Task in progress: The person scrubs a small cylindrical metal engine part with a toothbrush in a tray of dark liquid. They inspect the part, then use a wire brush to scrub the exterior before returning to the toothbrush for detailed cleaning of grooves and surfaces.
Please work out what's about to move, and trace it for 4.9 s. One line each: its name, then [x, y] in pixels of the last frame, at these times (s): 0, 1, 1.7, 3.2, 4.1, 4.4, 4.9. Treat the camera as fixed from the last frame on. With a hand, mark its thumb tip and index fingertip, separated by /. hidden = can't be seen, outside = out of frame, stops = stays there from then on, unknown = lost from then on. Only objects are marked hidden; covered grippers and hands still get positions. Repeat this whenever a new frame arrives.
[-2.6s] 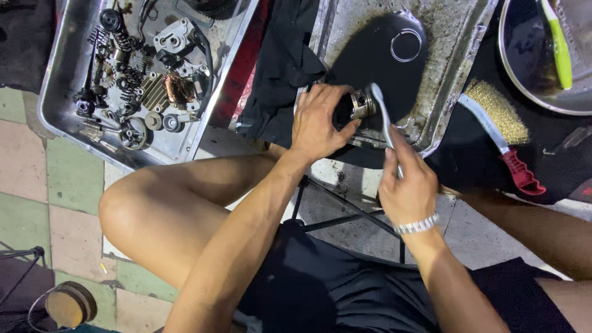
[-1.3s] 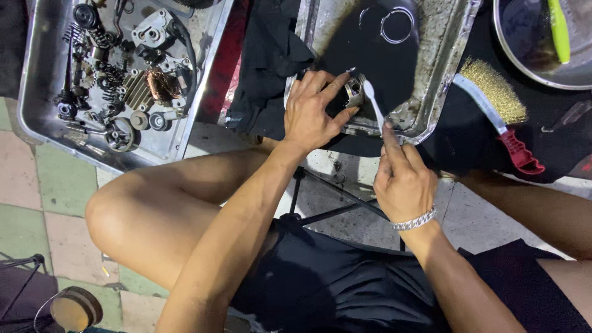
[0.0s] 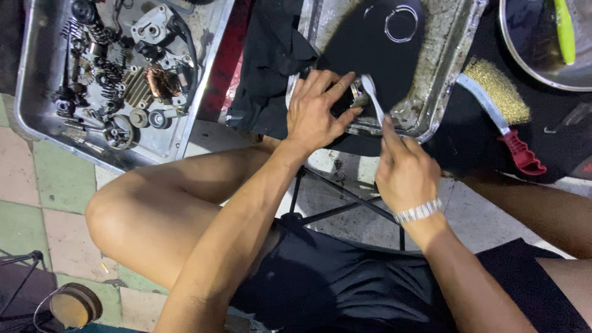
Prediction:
white toothbrush: [381, 117] [391, 129] [381, 109] [392, 132] [379, 108] stops
right hand: [386, 147]/[384, 117] [399, 157]/[397, 129] [390, 143]/[386, 112] [396, 155]/[395, 129] [384, 141]/[385, 106] [384, 141]/[384, 107] [384, 136]/[384, 106]

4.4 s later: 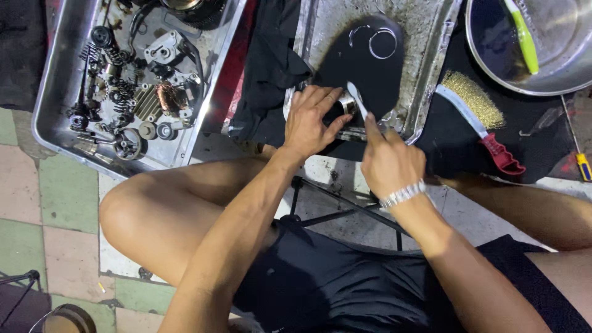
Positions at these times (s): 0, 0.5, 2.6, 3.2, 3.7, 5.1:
small cylindrical metal piston: [347, 104] [346, 103] [359, 90] [357, 86] [352, 83] [352, 79]
white toothbrush: [366, 117] [365, 115] [405, 95] [391, 104] [374, 97] [375, 96]
left hand: [350, 118]/[340, 89] [347, 122]/[341, 92] [361, 108]/[350, 85] [356, 102]/[346, 74] [355, 97]/[346, 70] [355, 93]/[345, 66]
right hand: [371, 145]/[370, 114] [372, 140]/[370, 113] [395, 104]/[404, 88] [394, 118]/[393, 97] [381, 125]/[379, 99] [382, 127]/[380, 100]

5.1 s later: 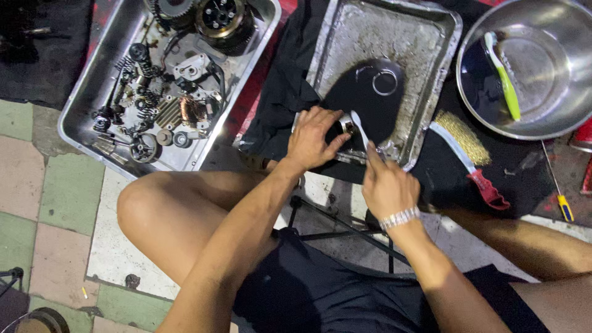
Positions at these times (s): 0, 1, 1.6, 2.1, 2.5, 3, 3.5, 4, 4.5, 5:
white toothbrush: [365, 142] [388, 151] [362, 137] [367, 150] [368, 148] [368, 145] [363, 135] [369, 151] [385, 158] [367, 138]
right hand: [371, 169]/[370, 145] [388, 164]/[388, 146] [365, 162]/[366, 139] [371, 175]/[371, 150] [370, 179]/[371, 149] [372, 175]/[372, 147] [366, 155]/[365, 133] [372, 173]/[371, 149] [386, 181]/[385, 160] [369, 161]/[370, 138]

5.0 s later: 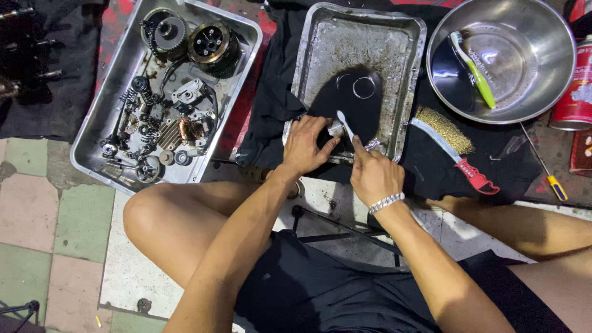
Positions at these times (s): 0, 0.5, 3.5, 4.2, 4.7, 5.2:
small cylindrical metal piston: [336, 129] [336, 126] [343, 113] [341, 118] [339, 115] [354, 126]
white toothbrush: [352, 138] [358, 150] hidden [358, 134] [361, 136] [393, 138]
left hand: [338, 140]/[329, 123] [339, 138]/[328, 122] [350, 134]/[341, 108] [345, 132]/[333, 111] [344, 129]/[331, 108] [353, 135]/[344, 109]
right hand: [357, 159]/[356, 138] [365, 175]/[362, 153] unknown

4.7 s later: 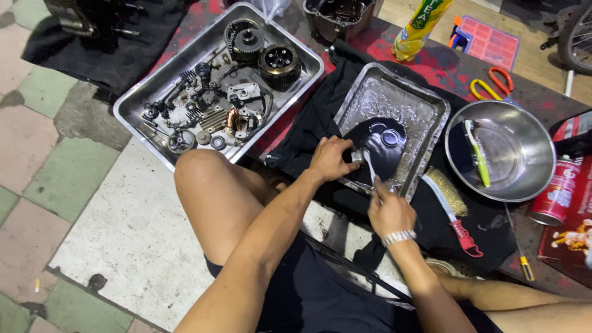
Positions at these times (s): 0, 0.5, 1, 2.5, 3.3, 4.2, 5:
small cylindrical metal piston: [357, 155] [366, 167] [368, 166] [365, 171] [364, 160] stops
white toothbrush: [373, 175] [395, 184] [383, 178] [379, 177] [381, 176] [377, 176] [376, 170]
left hand: [358, 167]/[352, 148] [364, 173]/[362, 152] [367, 175]/[363, 157] [364, 181]/[361, 161] [363, 172]/[357, 151] stops
right hand: [375, 194]/[375, 179] [395, 198]/[395, 186] [384, 194]/[384, 179] [376, 184]/[379, 176] [383, 192]/[383, 178] [377, 197]/[377, 178] [376, 189]/[377, 172]

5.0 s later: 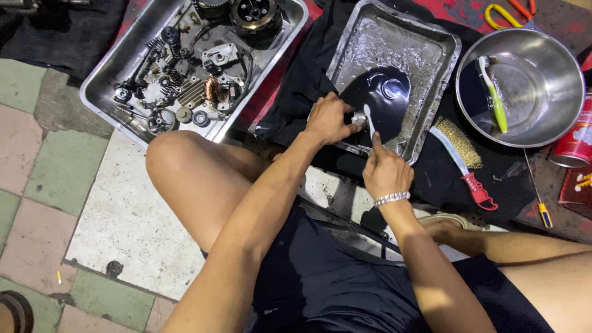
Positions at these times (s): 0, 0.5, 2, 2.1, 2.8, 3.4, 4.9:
white toothbrush: [373, 131] [371, 133] [382, 144] [380, 140] [373, 136] [378, 144] [369, 126]
right hand: [373, 154]/[374, 134] [370, 156]/[372, 135] [382, 167]/[381, 147] [382, 161]/[381, 141] [374, 156]/[376, 139] [378, 167]/[379, 148] [371, 147]/[371, 130]

